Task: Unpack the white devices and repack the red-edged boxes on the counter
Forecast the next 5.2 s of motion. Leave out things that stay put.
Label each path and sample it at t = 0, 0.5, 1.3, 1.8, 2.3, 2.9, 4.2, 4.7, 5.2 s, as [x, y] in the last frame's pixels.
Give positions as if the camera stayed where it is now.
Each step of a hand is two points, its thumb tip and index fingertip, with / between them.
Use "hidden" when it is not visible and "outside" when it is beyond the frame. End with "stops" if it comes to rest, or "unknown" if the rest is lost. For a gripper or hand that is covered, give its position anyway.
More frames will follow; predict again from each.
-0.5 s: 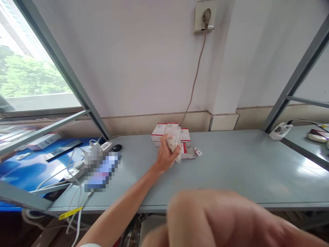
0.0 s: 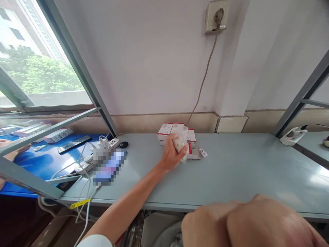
white device in plastic bag: [179, 143] [180, 142] [189, 144] [192, 143] [199, 139] [198, 140] hidden hidden hidden
red-edged white box: [189, 152] [189, 152] [189, 152] [189, 152] [185, 149] [184, 143] [183, 142] stops
small white plug adapter: [203, 153] [203, 153] [203, 153] [203, 153] [203, 153] [203, 153] hidden [197, 148] [202, 140]
left hand: [186, 147]/[179, 132] [187, 147]/[176, 133] [192, 152]/[187, 138] [194, 154]/[188, 137] [191, 158]/[185, 143] [190, 150]/[183, 135] [189, 147]/[179, 136] stops

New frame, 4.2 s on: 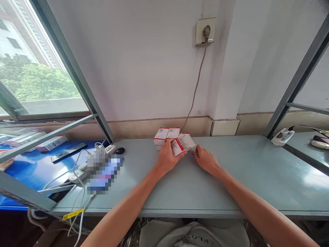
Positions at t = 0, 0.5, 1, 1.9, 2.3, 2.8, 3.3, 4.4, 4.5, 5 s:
red-edged white box: [177, 147] [177, 146] [176, 146] [182, 151] [182, 149] [183, 153] [183, 153] [178, 150] stops
small white plug adapter: hidden [193, 153] [198, 144] [195, 146] hidden hidden hidden hidden hidden hidden
left hand: [186, 152]/[176, 141] [185, 150]/[175, 141] [184, 151]/[175, 140] [190, 160]/[183, 143] [188, 158]/[181, 140] [191, 162]/[186, 145] [190, 160]/[185, 145] [187, 156]/[179, 142] stops
right hand: [194, 151]/[196, 154] [194, 154]/[195, 155] [199, 141]/[200, 145] [197, 142]/[196, 145] [195, 142]/[195, 146] [190, 146]/[191, 150] [189, 149]/[190, 152] [186, 152]/[184, 147] stops

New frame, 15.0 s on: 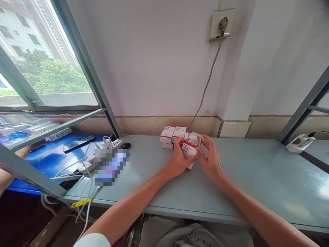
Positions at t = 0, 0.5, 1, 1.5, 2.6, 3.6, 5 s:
left hand: [198, 157]/[184, 139] [198, 158]/[185, 136] [198, 158]/[185, 136] [198, 159]/[186, 136] [200, 163]/[188, 136] [199, 161]/[192, 141] [191, 159]/[190, 138]
right hand: [198, 147]/[203, 135] [198, 148]/[200, 138] [198, 148]/[200, 138] [199, 148]/[195, 141] [199, 148]/[193, 141] [199, 148]/[197, 147] [199, 149]/[198, 150]

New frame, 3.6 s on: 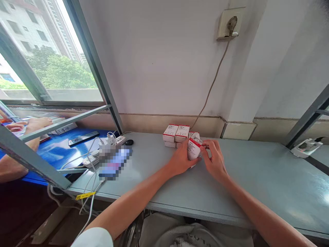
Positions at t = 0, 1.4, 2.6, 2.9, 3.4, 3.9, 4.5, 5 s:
left hand: [201, 160]/[195, 140] [194, 158]/[193, 137] [199, 157]/[193, 138] stops

